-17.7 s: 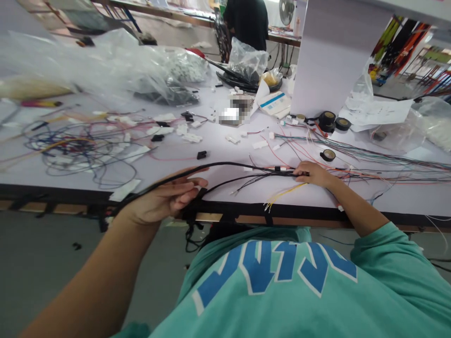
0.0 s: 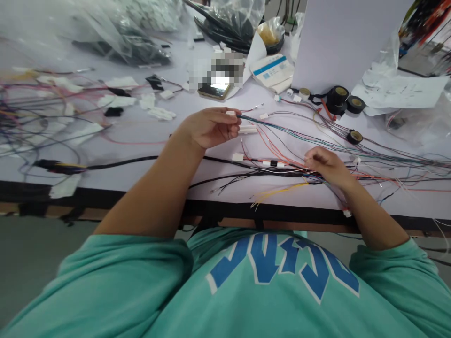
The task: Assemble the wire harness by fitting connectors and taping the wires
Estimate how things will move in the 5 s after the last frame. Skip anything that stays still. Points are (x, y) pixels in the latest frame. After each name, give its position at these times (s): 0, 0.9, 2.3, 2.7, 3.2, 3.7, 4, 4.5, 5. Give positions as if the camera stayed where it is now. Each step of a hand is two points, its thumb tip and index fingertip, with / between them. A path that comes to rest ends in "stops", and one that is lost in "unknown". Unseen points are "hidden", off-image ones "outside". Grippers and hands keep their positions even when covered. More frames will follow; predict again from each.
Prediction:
multicolored wire bundle with white connector: (324, 144) (323, 142) (308, 143) (307, 149) (312, 149) (313, 146) (311, 146) stops
left hand: (238, 124)/(240, 115) (237, 117)/(237, 112) (209, 126)/(215, 118) (211, 125)/(214, 116) (213, 126)/(216, 119) (217, 125)/(218, 116) (217, 126)/(218, 115) (216, 128)/(219, 118) (216, 130)/(221, 116)
right hand: (303, 160)/(308, 165) (315, 176)/(313, 176) (305, 158)/(304, 142) (315, 155)/(310, 156) (326, 156)/(323, 159) (325, 153)/(321, 155) (325, 149)/(319, 147) (324, 169)/(313, 167) (345, 182)/(341, 182)

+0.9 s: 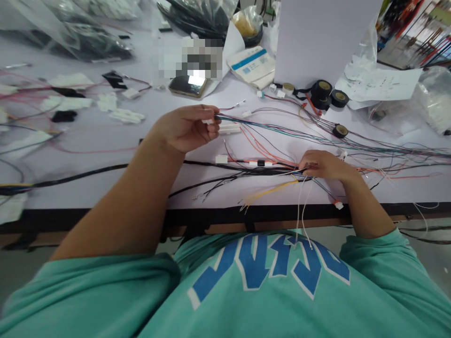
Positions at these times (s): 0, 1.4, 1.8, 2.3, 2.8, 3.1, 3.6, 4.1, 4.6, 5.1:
multicolored wire bundle with white connector: (310, 137) (295, 139) (294, 145) (298, 144) (300, 142) (298, 142) stops
left hand: (217, 116)/(215, 110) (185, 127)/(191, 118) (186, 126)/(189, 116) (189, 127)/(192, 119) (194, 126)/(194, 115) (195, 127)/(194, 115) (194, 128)/(195, 118) stops
right hand: (304, 173)/(302, 172) (293, 155)/(291, 138) (303, 151)/(299, 153) (314, 151)/(311, 155) (313, 149)/(310, 150) (312, 145)/(306, 143) (313, 165)/(302, 163) (333, 176)/(330, 176) (330, 173)/(321, 172) (327, 173)/(320, 171)

